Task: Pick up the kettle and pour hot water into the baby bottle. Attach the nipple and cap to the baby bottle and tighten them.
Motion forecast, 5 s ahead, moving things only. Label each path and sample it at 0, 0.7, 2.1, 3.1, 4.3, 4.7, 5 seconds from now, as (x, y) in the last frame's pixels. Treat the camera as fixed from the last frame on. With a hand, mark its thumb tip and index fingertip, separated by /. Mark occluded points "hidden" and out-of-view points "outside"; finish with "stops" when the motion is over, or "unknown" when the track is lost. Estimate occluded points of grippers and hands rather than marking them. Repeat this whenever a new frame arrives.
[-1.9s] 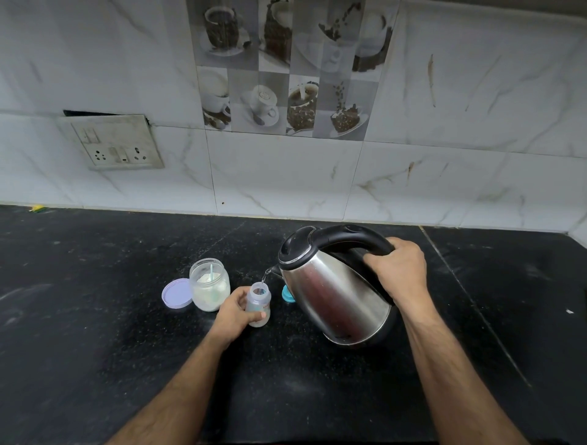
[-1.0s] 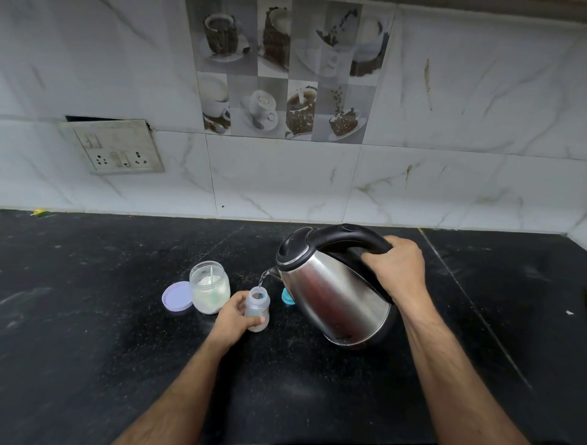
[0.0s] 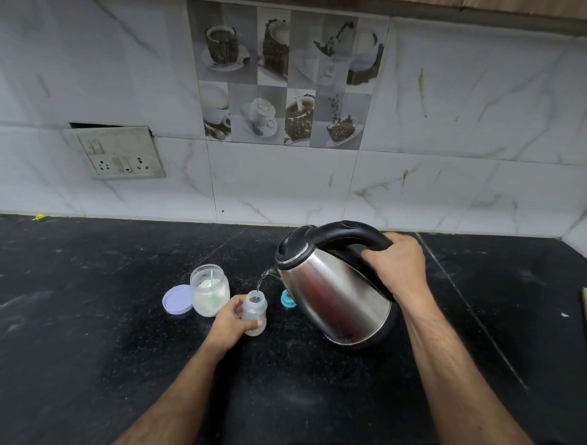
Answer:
steel electric kettle: (335, 289) (334, 293) (323, 290) (293, 220) (283, 235) stops
translucent baby bottle: (255, 315) (256, 316) (259, 310) (261, 294) (262, 293) (258, 313) (255, 330)
left hand: (260, 329)/(254, 304) (262, 330)/(256, 305) (266, 323)/(259, 298) (269, 303)/(260, 283) (269, 302)/(261, 282) (265, 325)/(256, 302) (261, 343)/(253, 317)
right hand: (366, 254)/(374, 258) (362, 257)/(370, 261) (355, 261)/(358, 262) (325, 219)/(332, 212) (320, 240)/(326, 230) (317, 267)/(317, 259) (288, 294)/(292, 275)

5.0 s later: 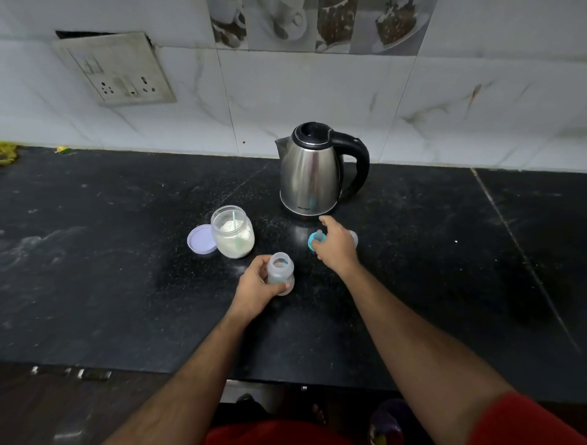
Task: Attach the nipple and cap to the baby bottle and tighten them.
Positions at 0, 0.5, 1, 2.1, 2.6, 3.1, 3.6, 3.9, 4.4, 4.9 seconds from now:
translucent baby bottle: (281, 275) (277, 289) (279, 292) stops
bottle nipple with blue ring: (316, 240) (317, 253) (320, 256) (288, 270) stops
left hand: (287, 288)/(279, 263) (283, 303)/(276, 277) (288, 304)/(280, 279) (290, 305)/(283, 280) (290, 306)/(284, 280) (289, 306)/(282, 284) (289, 306)/(281, 284) (290, 306)/(282, 282) (290, 307)/(282, 283) (288, 308)/(280, 286)
right hand: (316, 239)/(321, 218) (320, 262)/(320, 245) (307, 268)/(318, 245) (275, 284)/(287, 272) (290, 289)/(277, 267) (269, 289)/(290, 260) (261, 278)/(300, 275) (282, 289)/(278, 267) (279, 295)/(277, 258) (266, 291)/(288, 265)

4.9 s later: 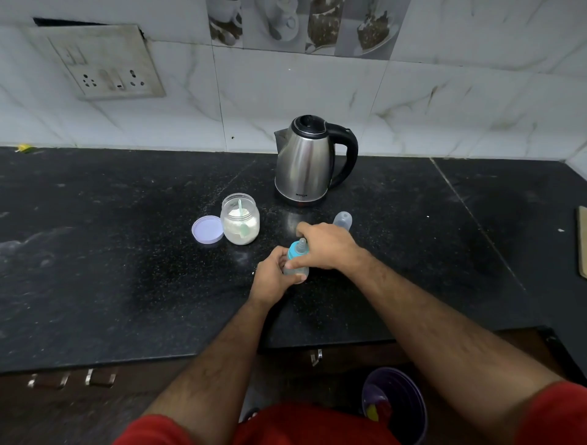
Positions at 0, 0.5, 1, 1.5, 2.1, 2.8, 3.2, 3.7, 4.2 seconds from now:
clear bottle cap: (342, 221) (342, 221) (342, 221) (342, 221) (342, 221) (344, 222) (342, 221) (335, 217) (312, 239)
left hand: (303, 281)/(295, 262) (306, 281)/(297, 262) (305, 279)/(296, 261) (305, 279)/(295, 260) (301, 274)/(294, 262) (310, 276)/(300, 251) stops
right hand: (287, 264)/(301, 241) (290, 261)/(307, 247) (291, 263)/(296, 247) (295, 264)/(294, 247) (288, 255)/(301, 243) (342, 236)/(348, 214) (344, 230)/(343, 208) (328, 225)/(338, 207) (308, 252)/(309, 224)

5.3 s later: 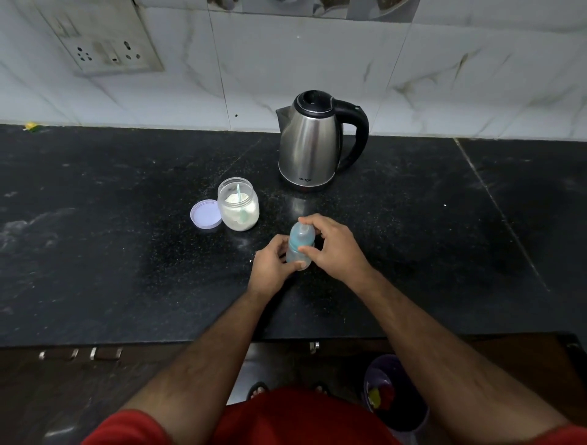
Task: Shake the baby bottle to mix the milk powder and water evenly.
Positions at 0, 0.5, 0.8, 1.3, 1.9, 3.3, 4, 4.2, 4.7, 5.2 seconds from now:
translucent baby bottle: (299, 255) (298, 257) (304, 260) (338, 269) (360, 263) (368, 274) (370, 282) (368, 274) (367, 284) (376, 263)
bottle nipple with blue ring: (301, 240) (301, 240) (308, 243) (349, 236) (381, 228) (386, 234) (388, 241) (392, 237) (385, 244) (404, 231)
clear bottle cap: (303, 233) (302, 233) (309, 236) (355, 226) (393, 217) (398, 224) (400, 233) (406, 228) (398, 235) (419, 225)
left hand: (308, 266)/(298, 244) (287, 276)/(279, 254) (294, 296)/(287, 280) (300, 284)/(281, 257) stops
right hand: (301, 249)/(300, 219) (292, 259)/(304, 217) (297, 263)/(307, 235) (335, 258)/(365, 205) (372, 243)/(394, 201) (384, 248)/(392, 209) (384, 257)/(391, 217) (386, 254)/(395, 217) (382, 259)/(389, 219) (396, 244)/(404, 214)

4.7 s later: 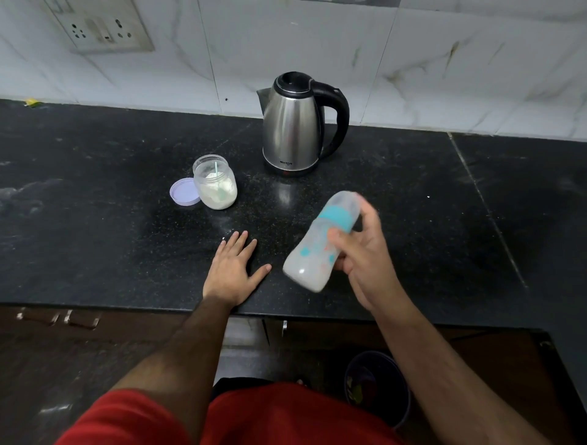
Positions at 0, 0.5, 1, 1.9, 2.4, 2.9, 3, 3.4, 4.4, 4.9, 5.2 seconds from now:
translucent baby bottle: (316, 256) (327, 236) (315, 265) (327, 240) (318, 257) (337, 227) (325, 235) (321, 248) (329, 231) (316, 261) (318, 256)
bottle nipple with blue ring: (337, 217) (356, 205) (331, 223) (356, 210) (339, 216) (369, 199) (354, 204) (345, 213) (360, 199) (337, 220) (340, 215)
clear bottle cap: (344, 205) (366, 196) (337, 210) (365, 203) (345, 204) (378, 193) (363, 194) (353, 204) (368, 192) (344, 206) (349, 201)
right hand: (329, 230)/(346, 194) (345, 216)/(361, 189) (325, 236)/(337, 199) (346, 221)/(357, 198) (333, 227)/(346, 195) (357, 207)/(370, 186) (344, 213)/(359, 188) (338, 221)/(351, 196) (346, 210)/(364, 185) (327, 235)/(346, 194) (330, 232)/(351, 190)

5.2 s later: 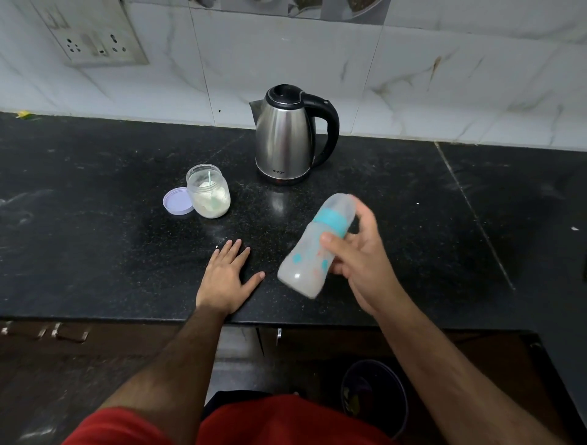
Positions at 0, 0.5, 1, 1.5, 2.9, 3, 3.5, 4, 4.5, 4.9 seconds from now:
translucent baby bottle: (311, 261) (322, 255) (332, 231) (309, 267) (322, 257) (322, 257) (315, 243) (308, 225) (298, 215) (297, 189)
bottle nipple with blue ring: (331, 220) (342, 216) (361, 202) (325, 225) (343, 220) (340, 221) (328, 209) (318, 191) (302, 194) (301, 173)
clear bottle cap: (339, 206) (349, 203) (371, 194) (332, 212) (351, 208) (347, 206) (333, 193) (324, 175) (303, 185) (303, 165)
left hand: (261, 271)/(246, 246) (262, 271)/(246, 247) (262, 271)/(246, 247) (261, 271)/(245, 246) (260, 270)/(247, 247) (258, 265)/(248, 247) (295, 222)/(303, 216) (292, 206)/(301, 202) (286, 207)/(295, 197) (288, 190)/(296, 176)
right hand: (322, 236)/(342, 196) (332, 230)/(351, 193) (347, 214)/(366, 187) (319, 238)/(332, 201) (332, 237)/(359, 196) (328, 240)/(350, 198) (319, 234)/(324, 201) (310, 215)/(316, 181) (297, 216)/(300, 184) (299, 191)/(301, 163)

